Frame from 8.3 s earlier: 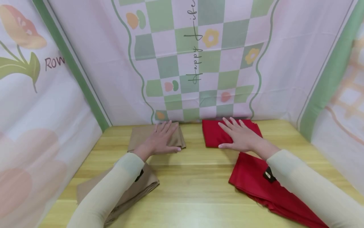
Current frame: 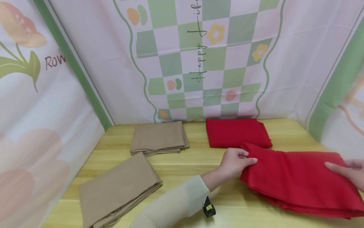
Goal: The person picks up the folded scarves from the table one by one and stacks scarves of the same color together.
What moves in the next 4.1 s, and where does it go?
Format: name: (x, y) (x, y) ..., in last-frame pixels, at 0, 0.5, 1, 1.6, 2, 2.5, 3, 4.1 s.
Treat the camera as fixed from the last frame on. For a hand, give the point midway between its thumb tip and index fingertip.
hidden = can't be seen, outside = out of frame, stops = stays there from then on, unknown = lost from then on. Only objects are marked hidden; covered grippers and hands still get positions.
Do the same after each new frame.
folded red scarf: (300, 181) (294, 176) (285, 172) (277, 172) (271, 172) (267, 173) (265, 174) (262, 175)
left hand: (261, 159) (256, 157) (250, 157) (243, 158) (239, 160) (237, 160) (235, 161) (231, 163)

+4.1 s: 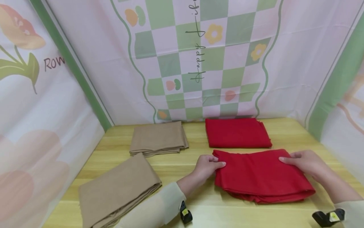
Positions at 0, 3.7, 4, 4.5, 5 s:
left hand: (230, 163) (223, 158) (222, 152) (219, 138) (219, 132)
right hand: (292, 159) (299, 158) (299, 151) (295, 139) (282, 129)

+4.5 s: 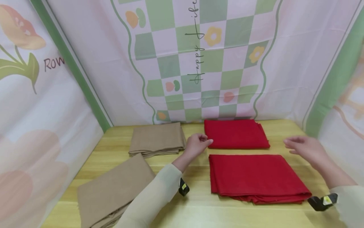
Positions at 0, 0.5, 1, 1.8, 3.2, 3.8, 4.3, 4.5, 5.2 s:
left hand: (217, 139) (218, 133) (217, 132) (216, 134) (218, 133) (218, 132) (219, 132) stops
right hand: (293, 140) (279, 130) (271, 128) (269, 135) (268, 133) (270, 133) (270, 133) (269, 133) (264, 128)

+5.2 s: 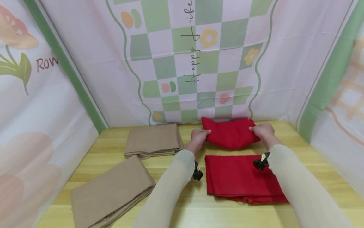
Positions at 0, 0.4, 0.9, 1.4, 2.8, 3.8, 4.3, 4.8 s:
folded red scarf: (230, 134) (232, 134) (234, 134) (235, 135) (243, 139) (249, 148) (251, 154) (253, 158)
left hand: (217, 132) (219, 130) (219, 129) (220, 128) (226, 132) (229, 140) (231, 146) (232, 152)

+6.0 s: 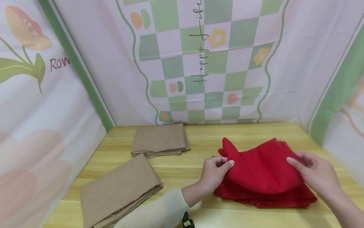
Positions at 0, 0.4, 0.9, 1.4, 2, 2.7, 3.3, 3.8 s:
folded red scarf: (262, 168) (261, 170) (261, 171) (260, 172) (259, 173) (259, 174) stops
left hand: (240, 161) (240, 163) (239, 167) (237, 171) (236, 173) (234, 178) (234, 180) (233, 182)
right hand: (297, 159) (297, 159) (298, 161) (297, 163) (299, 164) (301, 167) (303, 170) (304, 170)

